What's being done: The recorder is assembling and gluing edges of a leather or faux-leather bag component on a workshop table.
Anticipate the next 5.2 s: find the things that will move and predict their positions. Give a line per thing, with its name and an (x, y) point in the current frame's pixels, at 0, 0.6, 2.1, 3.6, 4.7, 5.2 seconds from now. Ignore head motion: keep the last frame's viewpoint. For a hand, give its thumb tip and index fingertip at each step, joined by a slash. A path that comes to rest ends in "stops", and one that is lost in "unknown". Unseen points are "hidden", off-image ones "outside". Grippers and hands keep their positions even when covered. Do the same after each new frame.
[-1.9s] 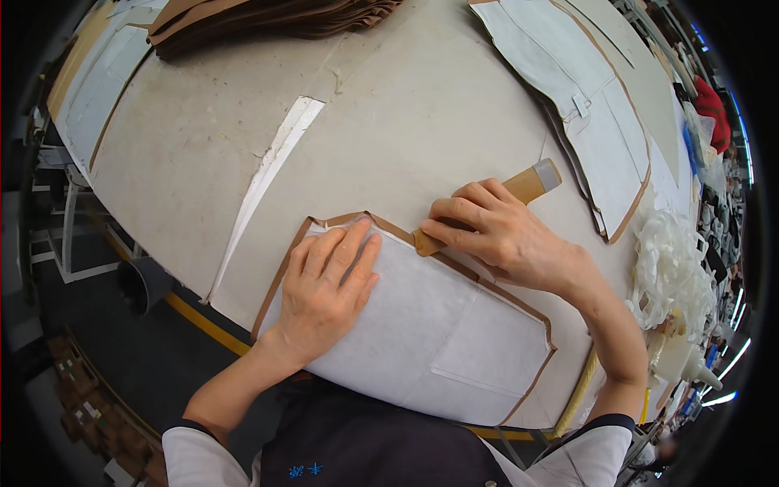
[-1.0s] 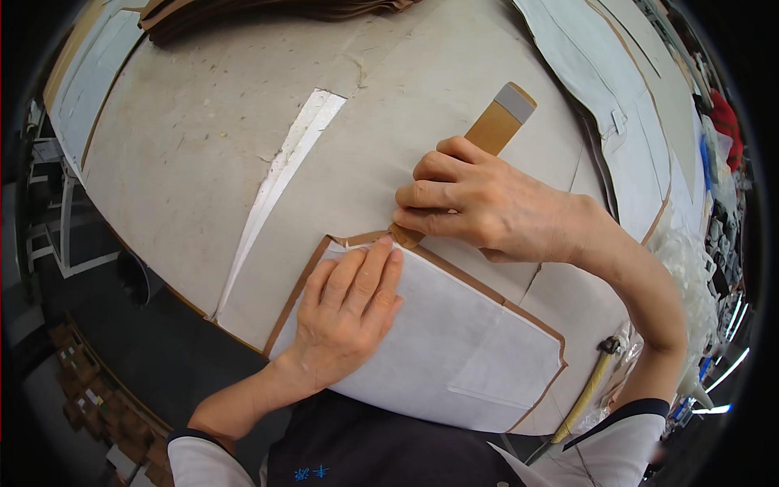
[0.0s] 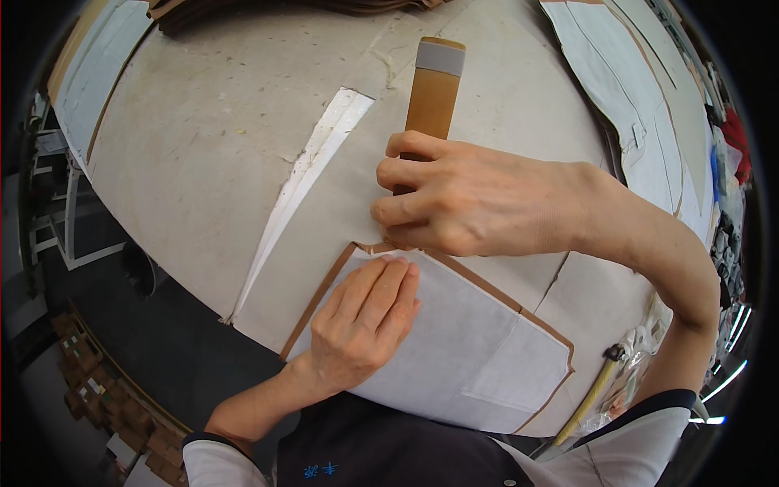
brown leather bag panel with white backing: (432, 343) (442, 349) (469, 355) stops
flat bamboo folding tool with taped end: (424, 144) (560, 178) (579, 210) stops
hammer with yellow handle and wrapped head: (594, 390) (594, 390) (594, 390) (582, 384) (570, 392) (567, 396)
left hand: (406, 296)/(409, 269) (399, 278)/(400, 266) (464, 308)/(504, 303) (531, 355)/(555, 346) (521, 354)/(551, 345) (522, 353)/(550, 345)
right hand: (431, 237)/(438, 229) (522, 185)/(510, 158) (528, 373)/(540, 356) (570, 383)/(600, 368) (561, 372)/(596, 354) (560, 380)/(590, 363)

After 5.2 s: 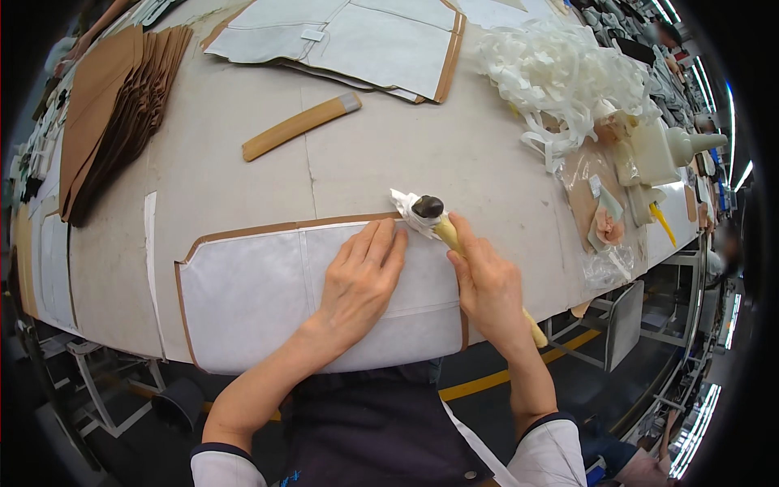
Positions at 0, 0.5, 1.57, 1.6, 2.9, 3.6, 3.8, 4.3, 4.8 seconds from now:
brown leather bag panel with white backing: (314, 297) (323, 298) (317, 296) (316, 297) (311, 302) (316, 296) (323, 292) (314, 279) (310, 277)
hammer with yellow handle and wrapped head: (475, 263) (450, 257) (362, 246) (361, 244) (237, 251) (285, 236) (427, 223) (559, 272) (563, 276)
left hand: (391, 263)/(401, 233) (323, 285)/(321, 254) (320, 291)/(308, 257) (321, 293)/(309, 258) (246, 286)/(225, 264) (231, 284)/(221, 270) (228, 281)/(220, 267) (252, 247)/(245, 227) (269, 229)/(261, 219)
right hand: (454, 256)/(458, 211) (427, 251)/(422, 202) (346, 244)/(317, 201) (347, 245)/(317, 203) (240, 258)/(201, 229) (268, 236)/(240, 201) (405, 215)/(400, 180) (539, 255)/(552, 236) (456, 272)/(467, 247)

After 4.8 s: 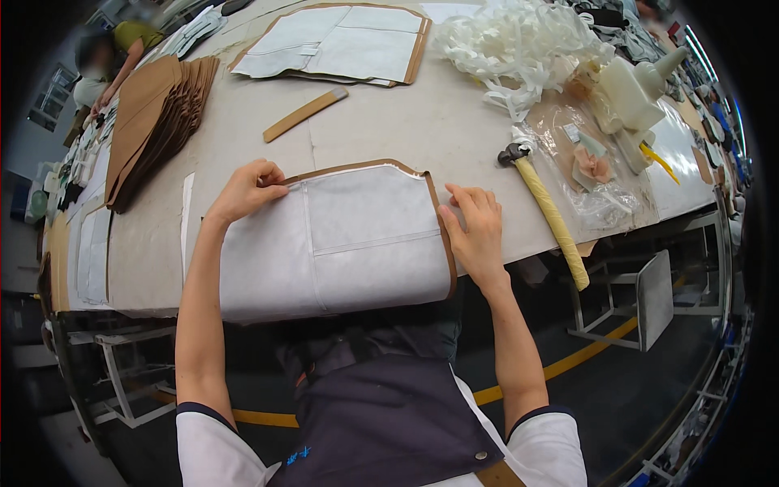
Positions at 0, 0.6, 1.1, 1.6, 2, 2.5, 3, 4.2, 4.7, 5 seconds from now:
brown leather bag panel with white backing: (323, 246) (303, 155) (295, 181) (309, 200) (309, 200) (306, 194) (319, 84) (397, 255) (394, 257) (390, 258)
hammer with yellow handle and wrapped head: (549, 212) (549, 212) (549, 212) (549, 212) (549, 212) (549, 212) hidden (547, 191) (483, 150) (478, 144)
left hand: (283, 192)/(278, 185) (198, 85)/(195, 78) (265, 289)/(262, 278) (280, 336)/(279, 327) (240, 316)/(240, 303) (225, 289)/(238, 290) (130, 235)/(146, 207) (424, 168)/(430, 150) (406, 193)/(418, 164) (405, 195)/(415, 163)
right hand: (442, 214)/(448, 188) (420, 69)/(423, 57) (442, 182)/(428, 164) (477, 234)/(474, 222) (454, 238)/(447, 225) (320, 312)/(297, 264) (402, 2)/outside (536, 177)/(543, 162) (455, 149)/(457, 113) (454, 147)/(454, 111)

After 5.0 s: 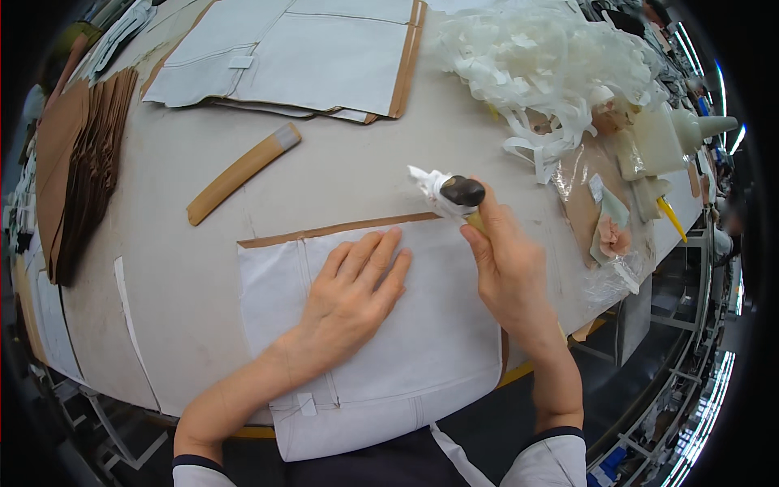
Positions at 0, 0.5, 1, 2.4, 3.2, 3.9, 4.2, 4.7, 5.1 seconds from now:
brown leather bag panel with white backing: (369, 336) (377, 340) stops
hammer with yellow handle and wrapped head: (502, 253) (470, 263) (431, 247) (463, 196) (475, 197) (480, 193) (470, 189) stops
left hand: (389, 289)/(404, 254) (319, 292)/(310, 250) (333, 284)/(330, 249) (333, 284)/(331, 256) (335, 285)/(328, 249) (344, 282)/(336, 241) (344, 280)/(342, 241) (340, 274)/(338, 232) (340, 274)/(337, 232)
right hand: (462, 235)/(469, 183) (434, 241)/(431, 189) (395, 236)/(387, 183) (326, 223)/(335, 220) (456, 200)/(464, 169) (455, 177)/(434, 142) (376, 252)/(359, 230) (374, 258)/(360, 233) (373, 261)/(357, 231)

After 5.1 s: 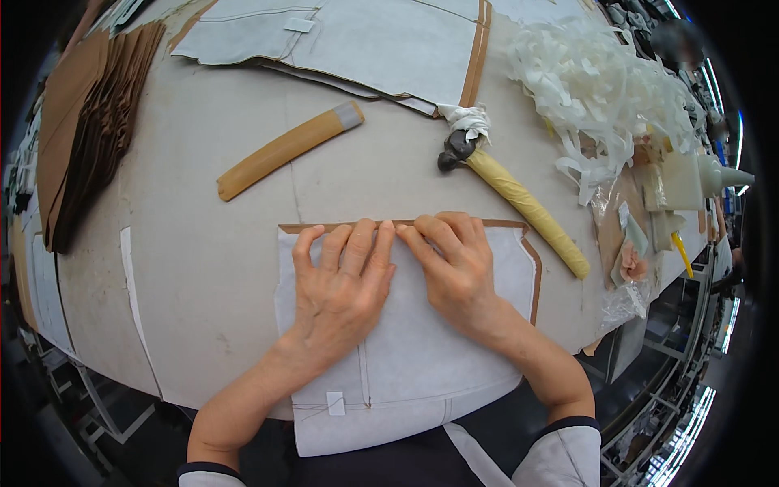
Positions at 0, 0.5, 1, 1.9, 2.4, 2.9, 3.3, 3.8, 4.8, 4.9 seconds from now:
hammer with yellow handle and wrapped head: (517, 198) (517, 198) (516, 224) (481, 257) (465, 260) (471, 256) (466, 256) (461, 257) (496, 197) (496, 197)
left hand: (379, 268)/(387, 225) (372, 267)/(395, 229) (365, 267)/(392, 231) (369, 277)/(385, 242) (362, 288)/(372, 257) (366, 278)/(365, 232) (362, 278)/(361, 231) stops
right hand: (418, 259)/(408, 227) (424, 256)/(419, 231) (468, 205)/(472, 168) (425, 243)/(418, 193) (408, 242)/(399, 195) (422, 238)/(419, 185) (420, 242)/(413, 191) (412, 246)/(407, 192) (375, 224)/(383, 221) (375, 221)/(383, 221)

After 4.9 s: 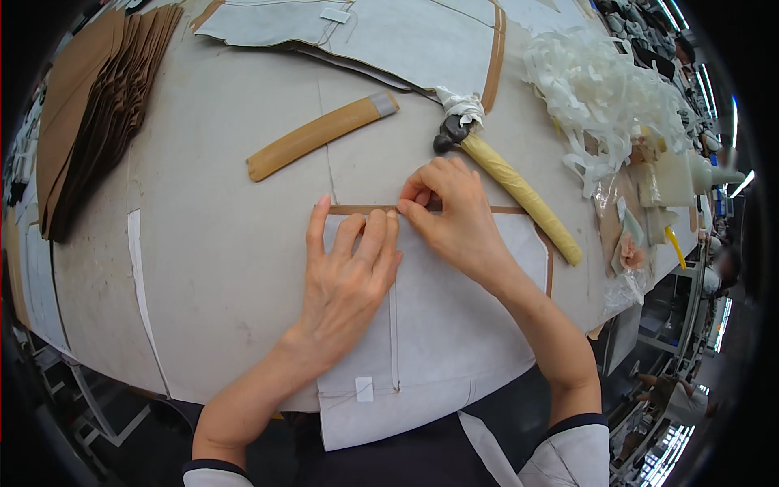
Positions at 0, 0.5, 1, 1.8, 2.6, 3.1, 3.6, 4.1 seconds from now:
hammer with yellow handle and wrapped head: (512, 185) (512, 185) (519, 190) (476, 243) (470, 250) (456, 243) (406, 244) (405, 223)
left hand: (383, 258)/(388, 217) (382, 252)/(389, 214) (382, 249)/(390, 212) (375, 267)/(383, 232) (332, 259)/(325, 213) (334, 263)/(326, 220) stops
right hand: (402, 205)/(411, 205) (405, 196)/(406, 197) (471, 166)/(480, 137) (426, 224)/(428, 170) (427, 232)/(421, 183) (414, 228)/(403, 176) (359, 229)/(336, 177) (354, 222)/(328, 168)

